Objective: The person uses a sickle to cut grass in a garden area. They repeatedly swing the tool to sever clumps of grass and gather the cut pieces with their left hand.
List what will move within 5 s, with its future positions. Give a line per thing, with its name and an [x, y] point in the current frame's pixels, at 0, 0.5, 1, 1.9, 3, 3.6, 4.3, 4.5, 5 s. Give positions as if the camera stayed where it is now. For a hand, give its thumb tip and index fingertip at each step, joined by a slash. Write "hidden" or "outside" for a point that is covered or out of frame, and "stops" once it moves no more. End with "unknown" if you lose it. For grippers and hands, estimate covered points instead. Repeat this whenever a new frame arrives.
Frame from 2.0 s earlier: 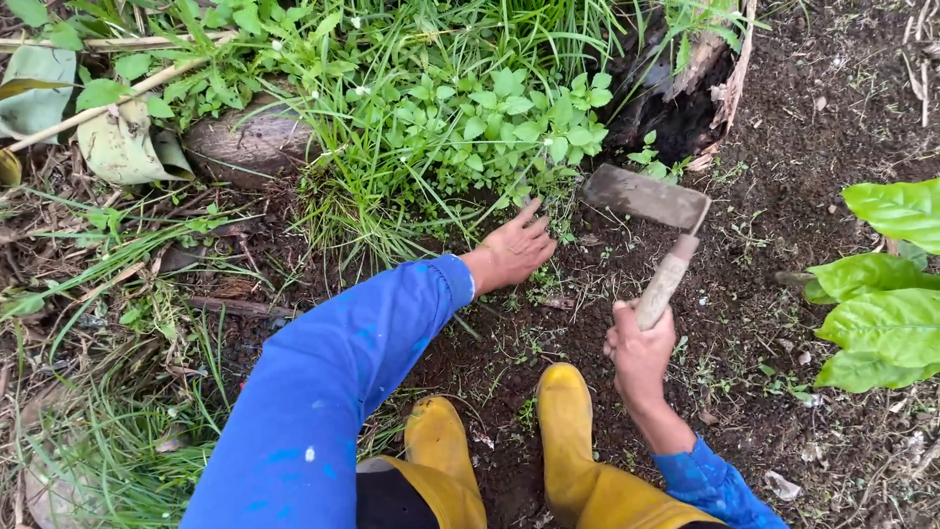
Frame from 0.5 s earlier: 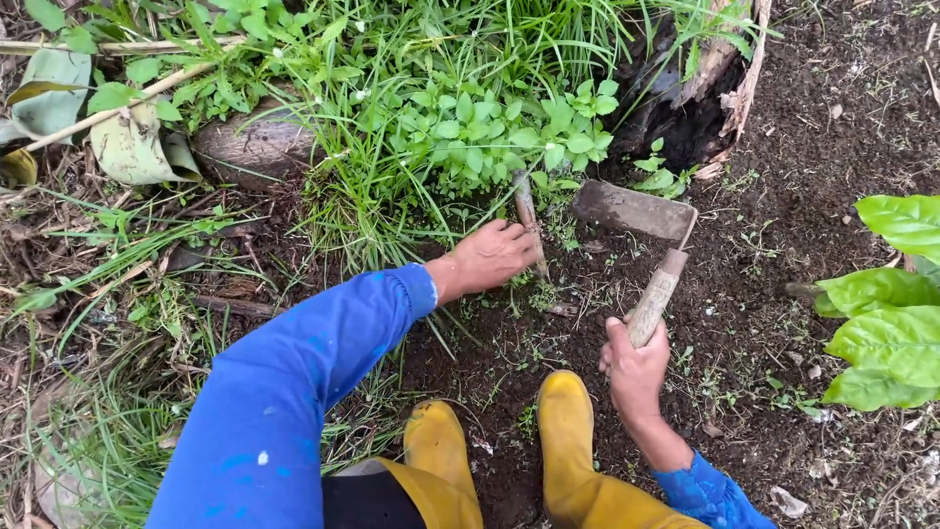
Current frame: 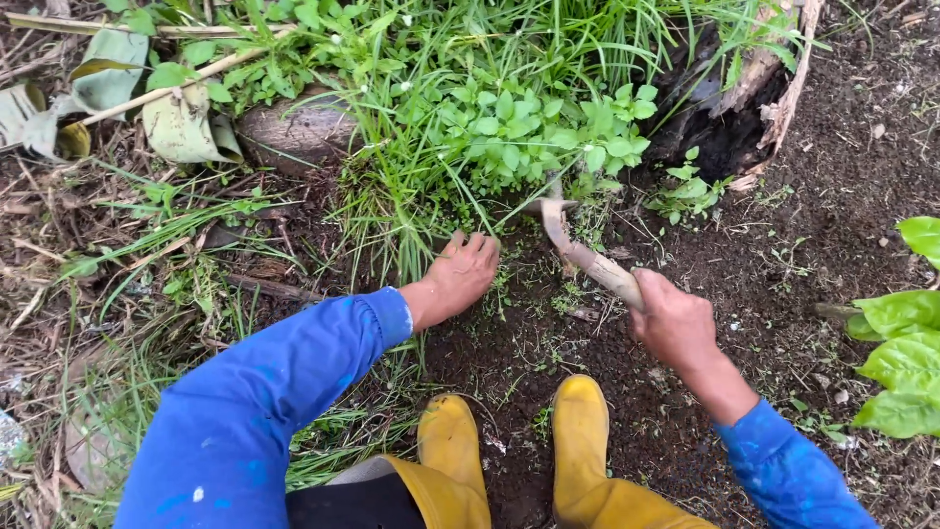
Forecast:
wooden-handled sickle: [570, 247] [602, 271] [616, 241] [649, 173] [628, 177] [592, 204] [585, 178] [607, 159] [604, 147]
thin wooden stick: [555, 198] [577, 171] [547, 204] stops
left hand: [481, 268]/[485, 258] [460, 252]/[467, 251] [474, 246]/[472, 251] [517, 195]/[499, 194] [491, 237]/[480, 243] [467, 255]/[456, 254] stops
right hand: [632, 304]/[636, 281] [713, 268]/[713, 265] unknown

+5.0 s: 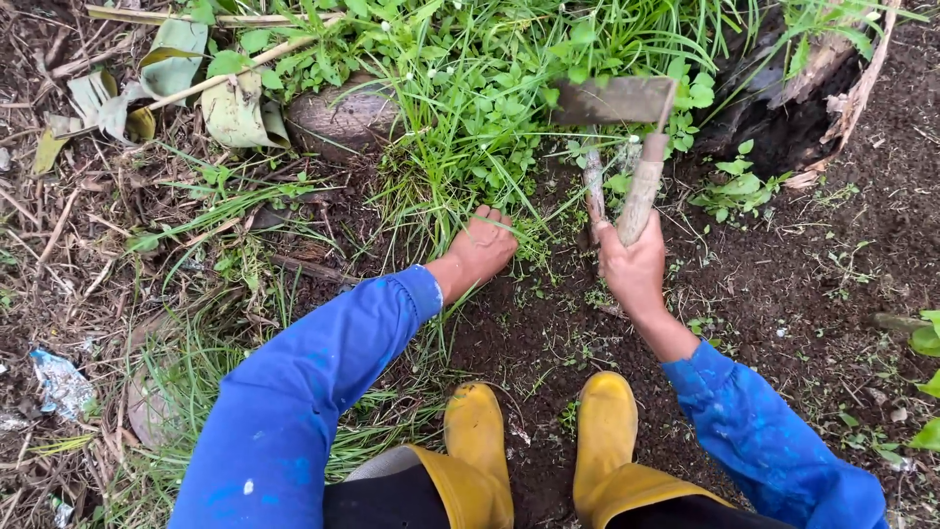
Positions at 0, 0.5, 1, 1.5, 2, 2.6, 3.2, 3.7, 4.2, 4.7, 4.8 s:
wooden-handled sickle: [651, 135] [621, 174] [621, 200] [609, 225] [625, 198] [620, 228] [648, 206] [632, 237] [654, 222] [638, 199] [602, 215]
bunch of grass and small weeds: hidden hidden [529, 240] [529, 240] [536, 238] [510, 278] [509, 297] stops
left hand: [502, 247]/[492, 243] [500, 245]/[489, 241] [501, 242]/[488, 242] [501, 241]/[491, 239] [507, 243]/[504, 235] [493, 269]/[483, 261] [483, 274]/[472, 267] [477, 284]/[478, 264] [473, 297]/[474, 278] stops
right hand: [604, 228]/[613, 222] [596, 251]/[606, 242] [587, 277]/[594, 276] [574, 299]/[582, 297] [591, 280]/[602, 276] [585, 306]/[594, 305] [600, 296]/[609, 290] [608, 321]/[618, 317] [615, 307]/[623, 305] [602, 285]/[609, 280] [595, 296]/[601, 291]

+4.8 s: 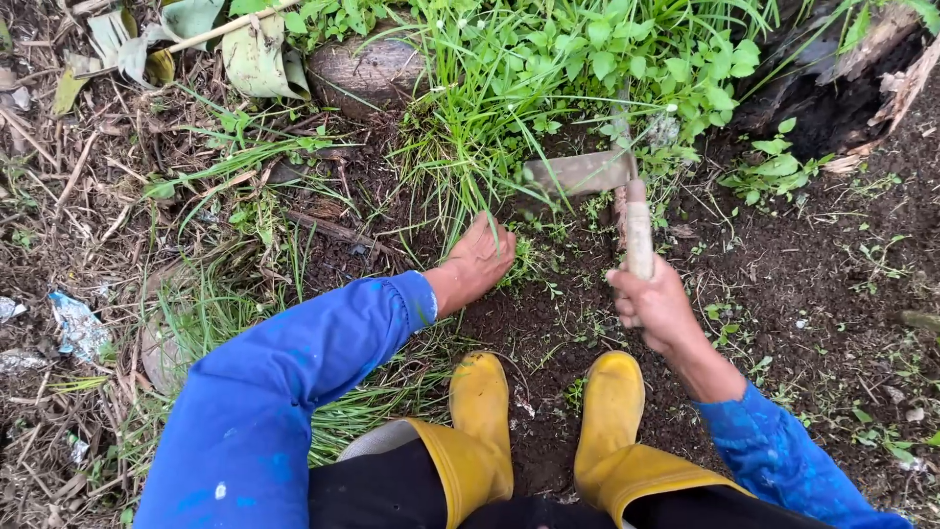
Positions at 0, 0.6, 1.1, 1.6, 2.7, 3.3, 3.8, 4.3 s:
wooden-handled sickle: [629, 187] [674, 167] [741, 194] [695, 179] [622, 142] [625, 152] [621, 162] [642, 164]
bunch of grass and small weeds: [526, 260] [526, 260] [526, 260] [513, 206] [500, 218] [515, 235] [525, 217] [484, 223]
left hand: [486, 259]/[489, 246] [505, 262]/[504, 247] [550, 245]/[609, 235] [470, 158]/[462, 161] [476, 203]/[478, 209] [527, 232]/[533, 230] [519, 181]/[512, 178] [447, 190]/[464, 178]
right hand: [614, 270]/[620, 265] [631, 256]/[640, 252] [677, 277]/[691, 273] [648, 268]/[661, 262] [587, 227]/[594, 223] [590, 230]/[598, 226] [587, 244]/[594, 239] [589, 254]/[601, 251]

